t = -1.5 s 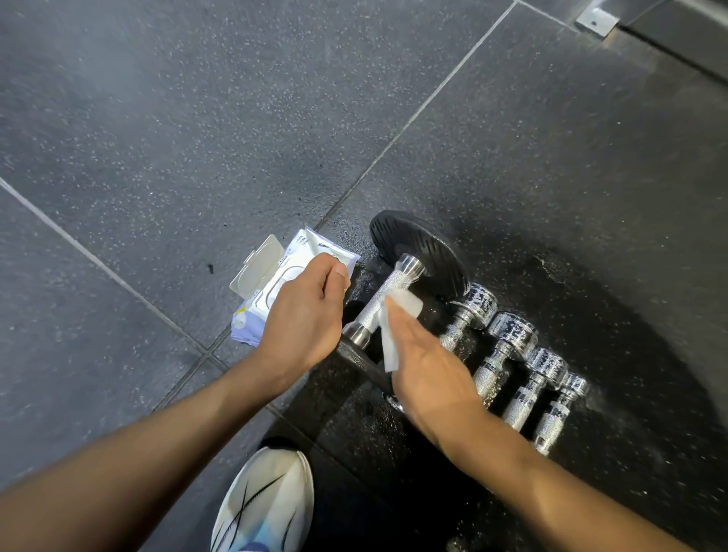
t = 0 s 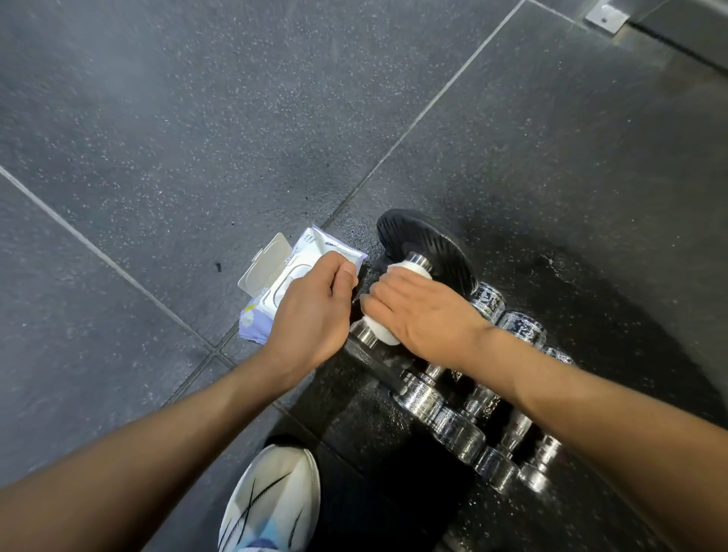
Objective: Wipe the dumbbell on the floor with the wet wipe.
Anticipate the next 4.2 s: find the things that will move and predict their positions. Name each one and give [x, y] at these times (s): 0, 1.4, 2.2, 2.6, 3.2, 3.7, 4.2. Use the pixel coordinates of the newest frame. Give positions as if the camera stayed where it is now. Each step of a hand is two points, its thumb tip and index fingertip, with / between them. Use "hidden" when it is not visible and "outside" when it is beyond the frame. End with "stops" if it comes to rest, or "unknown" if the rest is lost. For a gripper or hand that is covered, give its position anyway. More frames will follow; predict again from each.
white wet wipe: [392, 303] [377, 305] [387, 299] [385, 308] [379, 312] [382, 302] [383, 299]
right hand: [393, 313]/[374, 302] [387, 326]/[355, 310] [414, 329]/[372, 287] [384, 340]/[344, 319] [403, 337]/[367, 308] [373, 324]/[350, 316] [405, 357]/[351, 315]

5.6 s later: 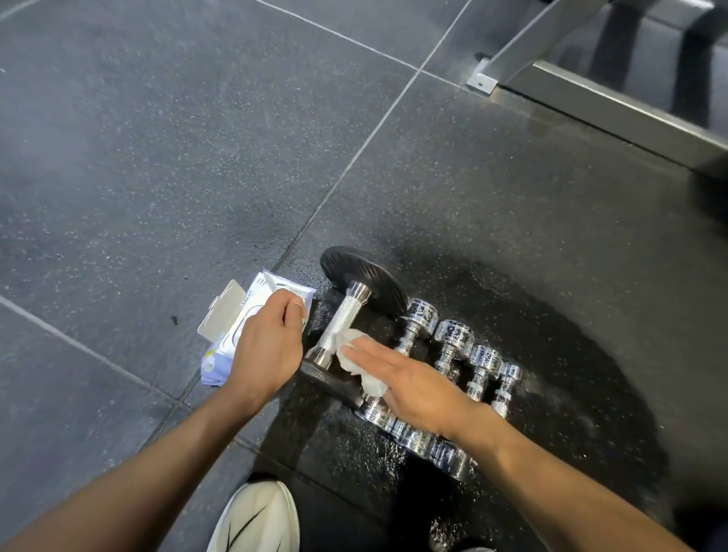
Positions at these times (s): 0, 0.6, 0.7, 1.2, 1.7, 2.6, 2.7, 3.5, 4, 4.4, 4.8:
white wet wipe: [359, 360] [418, 323] [434, 324] [390, 386] [387, 389] [394, 330] [390, 339] [395, 342] [390, 345] [388, 350] [393, 343]
left hand: [292, 302]/[292, 323] [292, 304]/[296, 324] [292, 304]/[296, 324] [289, 305]/[294, 326] [291, 304]/[292, 328] [366, 404]/[356, 397] [381, 416]/[384, 411] [366, 407]/[393, 364] [369, 402]/[380, 376] stops
right hand: [393, 383]/[347, 341] [414, 341]/[420, 295] [407, 356]/[416, 309] [400, 418]/[372, 400] [405, 430]/[379, 386] [429, 366]/[391, 338] [412, 400]/[381, 371] [421, 375]/[393, 351] [418, 367]/[390, 342] [407, 376]/[384, 365] [409, 388]/[390, 381]

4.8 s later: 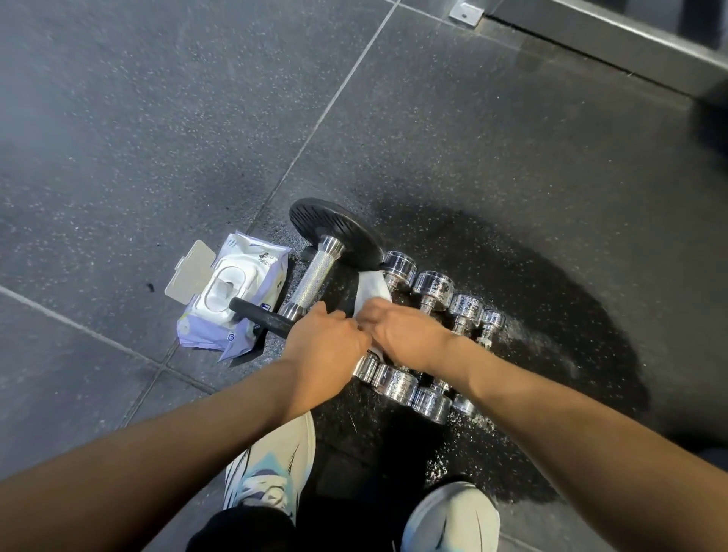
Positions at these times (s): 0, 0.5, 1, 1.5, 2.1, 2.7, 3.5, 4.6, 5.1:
white wet wipe: [372, 298] [369, 302] [382, 307] [378, 297] [353, 298] [373, 289] [384, 290] [362, 317] [375, 296]
right hand: [389, 341]/[370, 335] [387, 333]/[358, 315] [388, 335]/[382, 330] [380, 307]/[379, 304] [384, 320]/[365, 301] [392, 321]/[381, 292] [381, 313]/[382, 305] [378, 344]/[355, 334] [397, 307]/[371, 283]

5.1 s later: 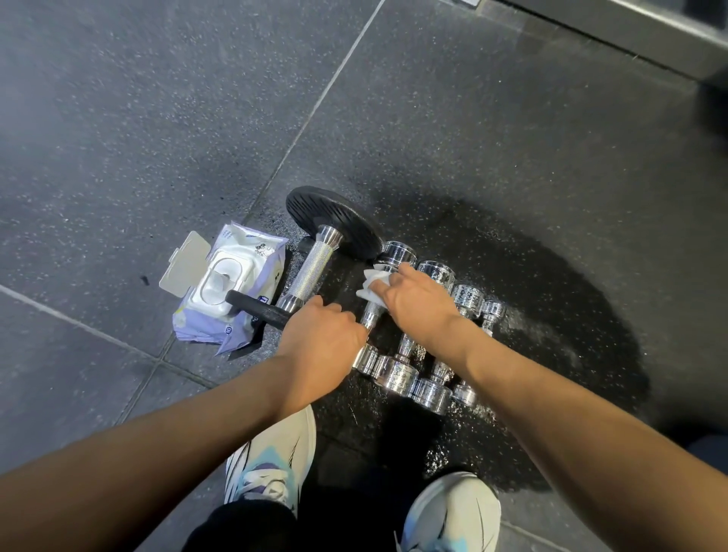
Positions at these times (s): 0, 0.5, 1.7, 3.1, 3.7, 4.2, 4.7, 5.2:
white wet wipe: [375, 287] [366, 312] [364, 309] [370, 308] [382, 312] [389, 292] [390, 296] [389, 280]
right hand: [398, 298]/[371, 274] [383, 332]/[367, 331] [386, 340]/[368, 336] [389, 316]/[379, 320] [394, 312]/[388, 321] [392, 282]/[401, 290] [395, 282]/[400, 301] [392, 277]/[398, 274]

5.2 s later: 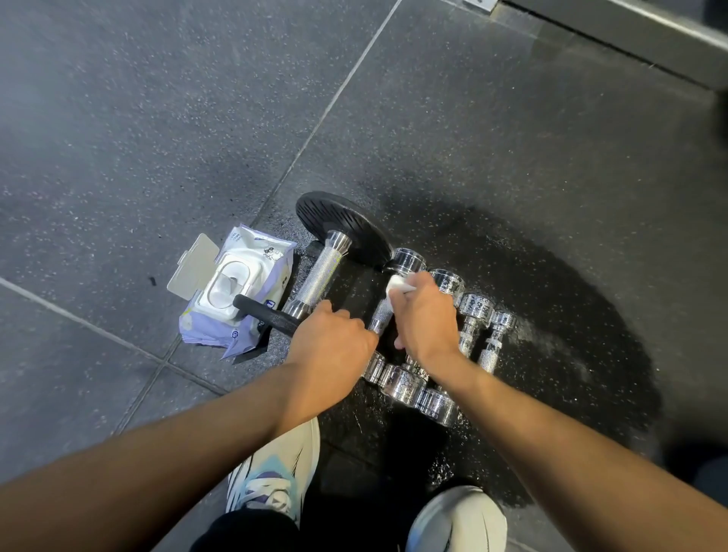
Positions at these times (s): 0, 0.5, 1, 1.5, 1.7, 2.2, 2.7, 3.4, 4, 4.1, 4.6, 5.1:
white wet wipe: [398, 288] [397, 290] [389, 284] [388, 326] [397, 303] [378, 332] [380, 336] [382, 342] [380, 302] [398, 284] [389, 295] [373, 329]
left hand: [353, 356]/[359, 335] [354, 355]/[358, 336] [353, 357]/[359, 338] [352, 356]/[359, 338] [350, 355]/[357, 334] [355, 353]/[355, 322] [359, 371]/[352, 317] [348, 359]/[353, 319] [348, 361]/[355, 322] [345, 364]/[356, 321] [349, 361]/[355, 332] [349, 361]/[356, 332]
right hand: [401, 285]/[407, 282] [403, 318]/[398, 298] [398, 310]/[392, 293] [392, 332]/[386, 331] [408, 307]/[396, 304] [379, 339]/[369, 343] [390, 350]/[377, 351] [384, 345]/[378, 342] [413, 334]/[380, 310] [418, 323]/[394, 295] [413, 343]/[383, 318] [419, 369]/[382, 361]

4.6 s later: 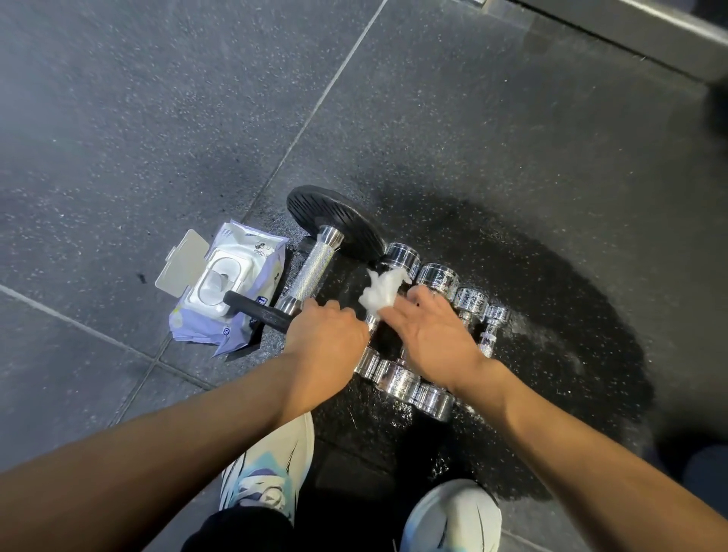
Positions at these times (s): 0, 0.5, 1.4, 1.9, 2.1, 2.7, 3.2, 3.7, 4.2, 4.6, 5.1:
white wet wipe: [382, 290] [366, 324] [366, 317] [376, 298] [374, 305] [385, 297] [375, 316] [382, 298] [385, 280] [368, 318] [373, 303]
right hand: [407, 338]/[377, 313] [413, 363]/[376, 356] [383, 346]/[373, 343] [375, 295]/[392, 285] [373, 296]/[393, 297] [391, 292]/[403, 314] [382, 309]/[387, 328] [382, 291]/[390, 312] [386, 281]/[395, 284] [383, 339]/[362, 323] [390, 323]/[367, 297]

